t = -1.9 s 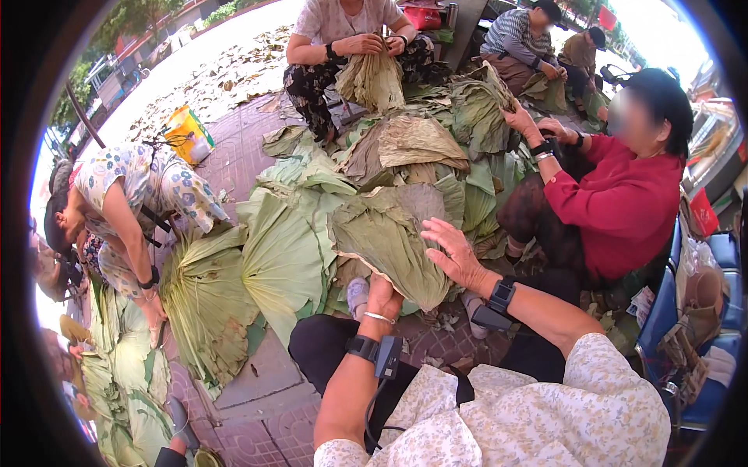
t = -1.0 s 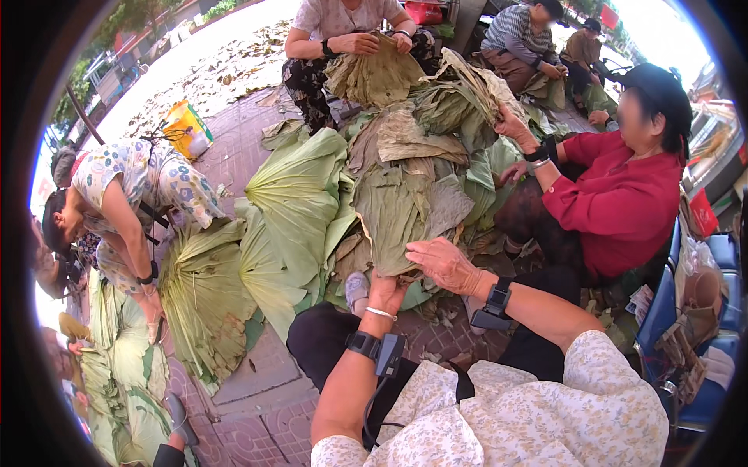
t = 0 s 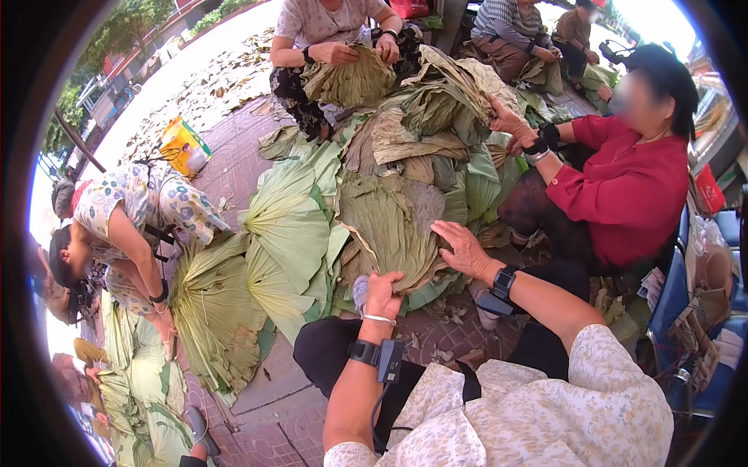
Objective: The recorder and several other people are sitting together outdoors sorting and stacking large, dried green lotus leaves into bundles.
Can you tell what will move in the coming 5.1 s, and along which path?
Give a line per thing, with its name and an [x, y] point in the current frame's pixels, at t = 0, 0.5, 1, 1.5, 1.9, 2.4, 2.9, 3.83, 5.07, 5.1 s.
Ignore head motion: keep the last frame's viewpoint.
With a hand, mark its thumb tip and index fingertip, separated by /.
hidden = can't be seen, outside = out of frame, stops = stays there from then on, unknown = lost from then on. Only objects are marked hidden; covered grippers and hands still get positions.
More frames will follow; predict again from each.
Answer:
bundle of dried lotus leaves: [392, 228] [392, 218] [383, 210] [389, 205] [355, 213] [313, 233] [324, 230] [387, 210] [344, 216] [340, 218]
small bright green folded leaf: hidden hidden hidden hidden [436, 215] [436, 215] [418, 217] [401, 225] [346, 221] [341, 222]
left hand: [401, 275]/[393, 262] [399, 276]/[392, 260] [393, 273]/[383, 254] [383, 269]/[373, 259] [370, 272]/[359, 258] [338, 273]/[326, 272] [348, 273]/[336, 268] [390, 270]/[388, 263] [366, 263]/[352, 251] [362, 263]/[347, 252]
right hand: [444, 250]/[436, 227] [443, 207]/[441, 211] [440, 197]/[437, 199] [446, 241]/[461, 231] [411, 263]/[407, 259] [467, 263]/[470, 246] [440, 219]/[436, 200] [434, 219]/[414, 215] [461, 226]/[458, 208] [465, 229]/[462, 212]

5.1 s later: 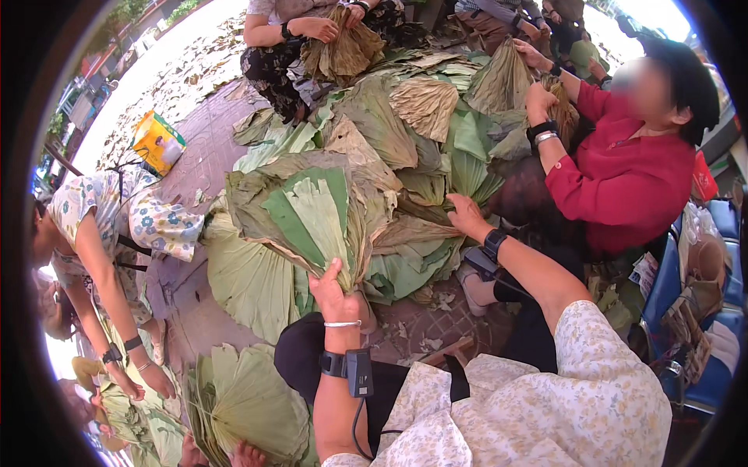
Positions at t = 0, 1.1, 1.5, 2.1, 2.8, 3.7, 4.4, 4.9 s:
bundle of dried lotus leaves: [312, 212] [318, 229] [343, 223] [360, 226] [366, 255] [407, 254] [408, 252] [391, 261]
small bright green folded leaf: [313, 217] [321, 233] [347, 225] [368, 230] hidden hidden hidden [389, 268]
olive-brown folded lotus leaf: [423, 210] [404, 209] [441, 195] [456, 201] hidden hidden hidden hidden
small tan folded leaf: hidden hidden hidden hidden hidden hidden [410, 196] [381, 203]
left hand: [339, 261]/[323, 248] [339, 279]/[325, 264] [366, 261]/[355, 253] [383, 266]/[368, 255] [406, 288]/[398, 281] [418, 290]/[406, 280] [415, 289]/[402, 279] [404, 303]/[395, 292]
right hand: [451, 213]/[448, 195] [442, 221]/[444, 220] [480, 187]/[484, 186] [499, 170]/[500, 172] [414, 306]/[409, 289] [454, 240]/[448, 231] [460, 175]/[449, 160] [436, 183]/[428, 167]

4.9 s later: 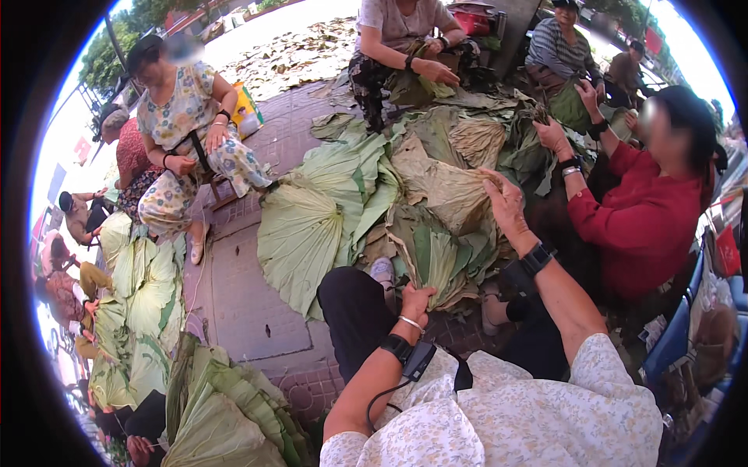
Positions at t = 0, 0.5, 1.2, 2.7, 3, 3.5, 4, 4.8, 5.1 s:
bundle of dried lotus leaves: [435, 251] [444, 239] [442, 236] [463, 235] [469, 236] [482, 253] [496, 261] [499, 276] [455, 236]
small tan folded leaf: [444, 189] [413, 234] [413, 231] [440, 220] hidden hidden hidden hidden hidden
left hand: [436, 290]/[431, 280] [439, 290]/[436, 277] [432, 287]/[432, 271] [451, 293]/[446, 276] [449, 296]/[442, 275] [454, 305]/[450, 283] [459, 307]/[461, 283] [459, 310]/[465, 286] [440, 288]/[436, 269]
right hand: [487, 183]/[484, 171] [439, 284]/[431, 270] [434, 294]/[429, 274] [442, 252]/[444, 242] [434, 251]/[436, 247] [436, 260]/[440, 254] [447, 251]/[467, 257] [459, 248]/[480, 251] [483, 203]/[486, 193]

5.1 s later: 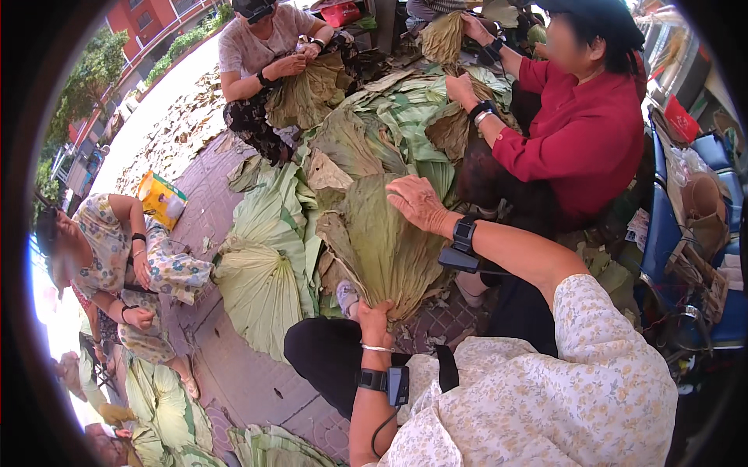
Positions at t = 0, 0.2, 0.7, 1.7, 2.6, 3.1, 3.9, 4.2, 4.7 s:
bundle of dried lotus leaves: [383, 248] [331, 263] [326, 271] [316, 274] [330, 264] [339, 254] [381, 257] [378, 255] [383, 246]
small tan folded leaf: hidden hidden [298, 291] [291, 287] [302, 279] [313, 267] [348, 250] [345, 248] [342, 255]
tan wrinkled lotus leaf: [327, 173] [327, 173] [327, 173] [327, 173] [332, 170] [354, 173] [380, 224] [360, 244] [354, 255]
left hand: [393, 301]/[382, 285] [359, 299]/[343, 292] [357, 303]/[339, 297] [350, 301]/[330, 297] [360, 298]/[339, 291] [365, 296]/[344, 285] [391, 296]/[375, 280] [390, 293]/[377, 276] [387, 294]/[383, 281]
right hand: [395, 204]/[395, 191] [428, 228]/[428, 217] [390, 224]/[398, 222] [381, 193]/[383, 195] [365, 187]/[374, 193] [397, 160]/[400, 163] [408, 229]/[415, 224] [400, 273]/[396, 261] [395, 308]/[390, 296]

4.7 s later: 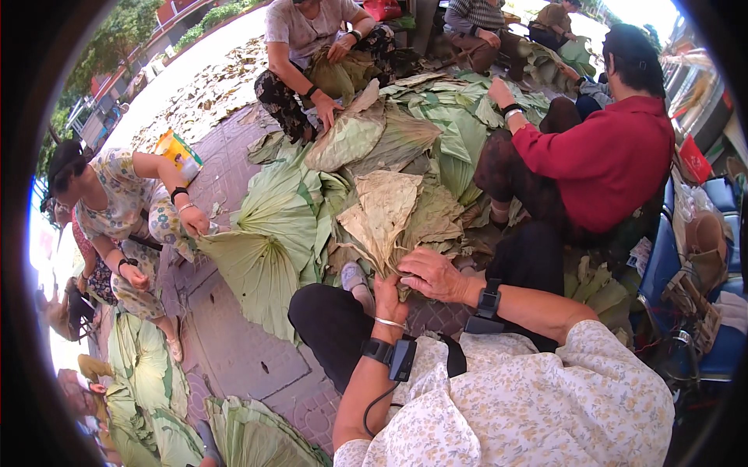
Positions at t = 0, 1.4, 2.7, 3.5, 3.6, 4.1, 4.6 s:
bundle of dried lotus leaves: [403, 222] [404, 219] [428, 217] [444, 229] [444, 224] [447, 225] [425, 220]
small tan folded leaf: [360, 228] [363, 212] hidden hidden hidden hidden hidden
tan wrinkled lotus leaf: [389, 210] [409, 201] [454, 218] [479, 230] [480, 225] [481, 227] [421, 190]
left hand: [398, 272]/[396, 259] [403, 270]/[390, 257] [408, 278]/[397, 264] [421, 285]/[405, 264] [420, 285]/[401, 260] [413, 281]/[397, 252] [411, 274]/[381, 249]
right hand: [408, 283]/[406, 269] [420, 299]/[414, 287] [416, 214]/[418, 217] [388, 242]/[389, 238] [389, 248]/[395, 245] [400, 234]/[400, 229] [446, 245]/[443, 237]

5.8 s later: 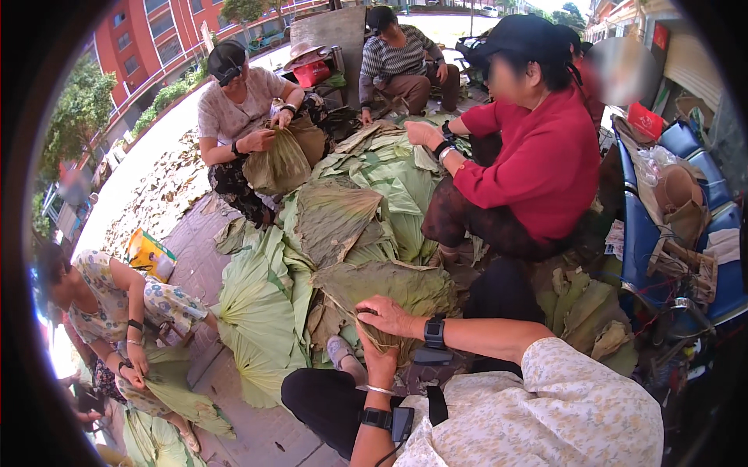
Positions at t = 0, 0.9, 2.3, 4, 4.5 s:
bundle of dried lotus leaves: [386, 298] [375, 307] [381, 306] [360, 307] [358, 315]
large grey-green lotus leaf: [335, 218] [335, 218] [328, 218] [345, 308] [341, 306]
left hand: [395, 346]/[360, 322] [387, 348]/[356, 324] [389, 344]/[355, 337] [361, 340]/[360, 339] [377, 344]/[356, 341]
right hand: [363, 320]/[358, 311] [363, 315]/[361, 309] [394, 212]/[393, 208] [384, 361]/[378, 346] [391, 278]/[386, 269]

